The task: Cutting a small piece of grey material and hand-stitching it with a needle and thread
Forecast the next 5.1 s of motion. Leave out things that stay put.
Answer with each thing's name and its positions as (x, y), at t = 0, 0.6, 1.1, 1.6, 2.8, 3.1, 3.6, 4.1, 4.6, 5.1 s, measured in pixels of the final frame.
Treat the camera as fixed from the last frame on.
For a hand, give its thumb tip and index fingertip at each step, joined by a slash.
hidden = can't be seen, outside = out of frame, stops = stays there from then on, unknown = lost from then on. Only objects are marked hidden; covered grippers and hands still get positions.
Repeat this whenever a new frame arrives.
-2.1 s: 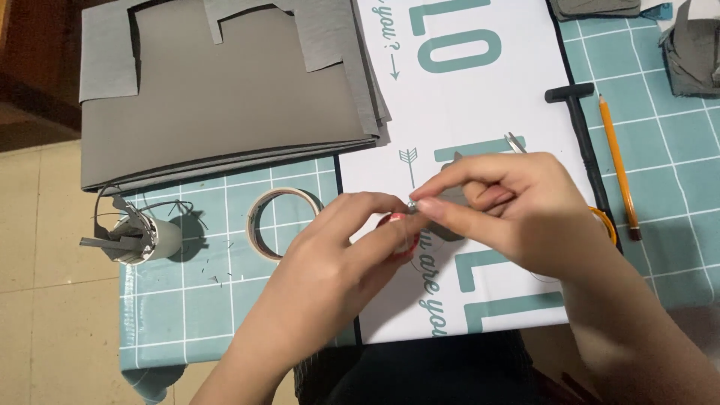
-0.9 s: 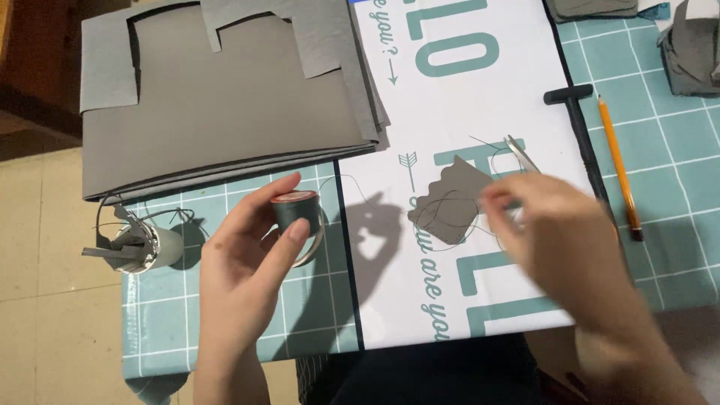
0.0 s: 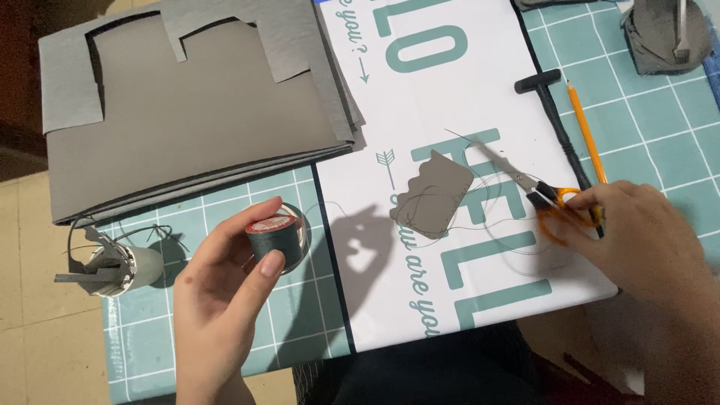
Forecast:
dark thread spool with red label: (274, 239) (260, 247) (256, 247) (254, 247) (246, 244) (272, 242) (349, 258) (313, 244) (190, 266) (446, 222)
orange-handled scissors: (536, 190) (534, 201) (532, 194) (535, 197) (601, 233) (619, 243) (421, 299) (419, 279) (370, 253) (389, 256)
left hand: (276, 255)/(275, 207) (262, 262)/(261, 211) (258, 264)/(256, 211) (258, 265)/(256, 211) (276, 272)/(266, 211) (291, 278)/(273, 211) (344, 304)/(320, 247) (301, 279)/(289, 226) (212, 279)/(171, 247) (436, 247)/(401, 189)
right hand: (546, 226)/(575, 212) (579, 219)/(583, 212) (574, 222)/(577, 220) (579, 215)/(575, 211) unknown

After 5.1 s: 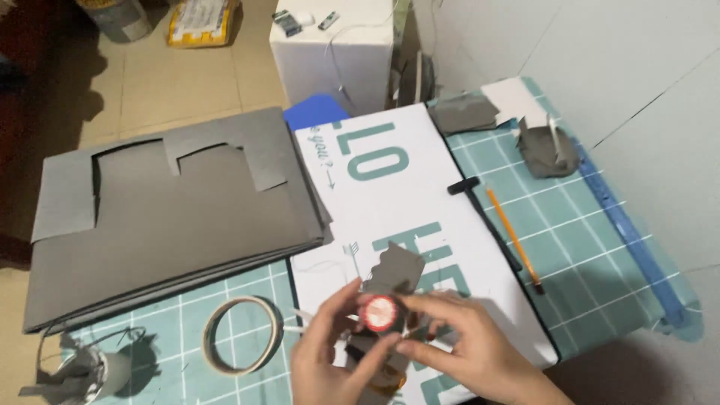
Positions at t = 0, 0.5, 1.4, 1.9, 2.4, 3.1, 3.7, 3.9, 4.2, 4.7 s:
dark thread spool with red label: (381, 315) (559, 156) (524, 167) stops
needle with dark thread: (423, 314) (423, 314) (422, 296) (405, 332) (390, 323) (405, 346) (402, 328) (394, 316) (409, 314) (426, 302)
left hand: (392, 332)/(359, 283) (341, 296)/(349, 278) (255, 315)/(268, 307) (276, 320)/(288, 312) (359, 293)/(386, 310) (416, 368)/(419, 397) (422, 368)/(436, 374) (421, 376)/(428, 343) (334, 300)/(361, 287) (342, 272)/(351, 286)
right hand: (397, 342)/(387, 299) (544, 162)/(564, 166) (420, 247)/(431, 245) (373, 302)/(379, 296) (415, 316)/(418, 315) (410, 375)/(397, 351) (416, 304)/(408, 295) (447, 279)/(433, 276) (499, 266)/(483, 260) (477, 284)/(468, 274)

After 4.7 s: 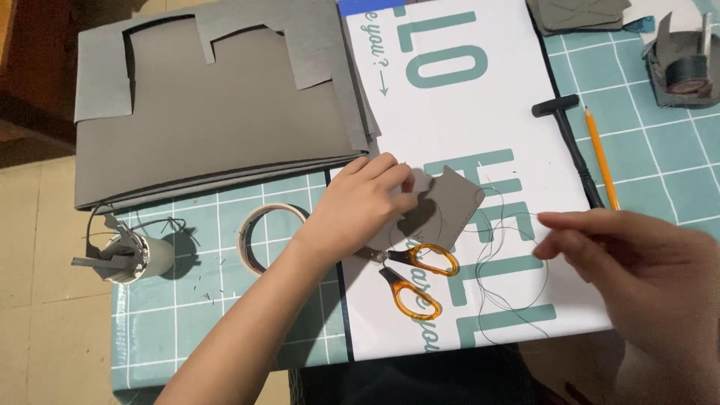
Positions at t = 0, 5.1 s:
left hand: (388, 193)/(396, 209) (311, 236)/(318, 226)

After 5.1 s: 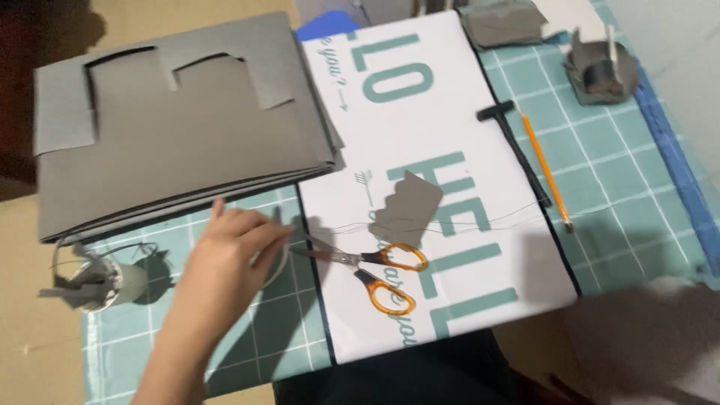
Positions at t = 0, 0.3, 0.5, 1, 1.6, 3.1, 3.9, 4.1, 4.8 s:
needle with dark thread: (461, 223) (472, 217) (457, 217) (441, 206) (447, 241) (458, 231) (460, 242) stops
left hand: (284, 242)/(290, 232) (329, 220)/(343, 216) (301, 222)/(327, 218) (426, 232)/(428, 196) (433, 249)/(435, 249) (450, 243)/(452, 228) (455, 254)/(452, 251) (452, 249)/(449, 247) (440, 256)/(450, 242)

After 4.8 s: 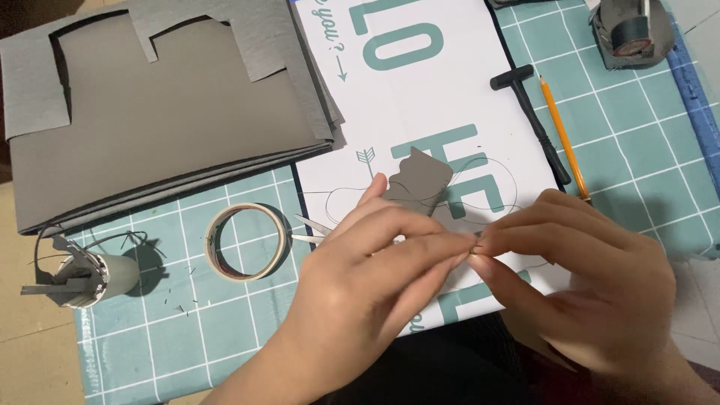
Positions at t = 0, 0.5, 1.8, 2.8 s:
needle with dark thread: (476, 240) (475, 252) (487, 281) (481, 275)
left hand: (453, 257)/(466, 242) (453, 254)/(454, 254) (475, 284)/(470, 286) (457, 269)/(464, 272)
right hand: (472, 253)/(486, 254) (478, 253)/(488, 263) (502, 257)/(501, 278) (476, 279)/(491, 259)

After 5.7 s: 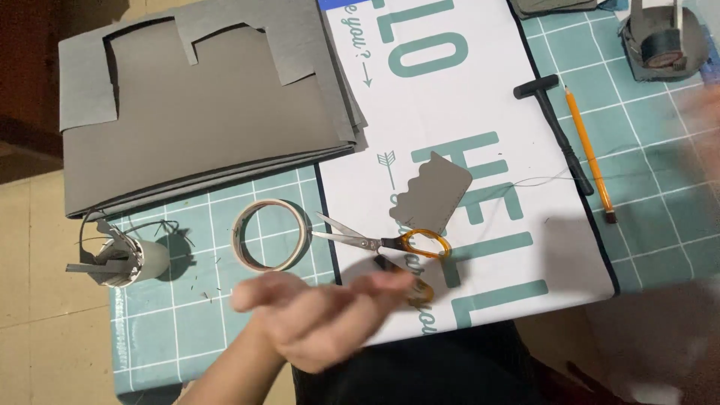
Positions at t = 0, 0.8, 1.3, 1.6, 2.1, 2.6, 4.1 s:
small scalloped grey material piece: (433, 194) (433, 194) (452, 161) (406, 113) (400, 102) (409, 146) (395, 119)
needle with dark thread: hidden (560, 174) (564, 174) (510, 166) (478, 160) (476, 160) (439, 152)
left hand: (378, 292)/(360, 289) (435, 190)/(422, 146) (412, 185)/(433, 162) (406, 143)/(416, 151) (373, 166)/(406, 122) (417, 166)/(411, 157) (412, 153)/(409, 148)

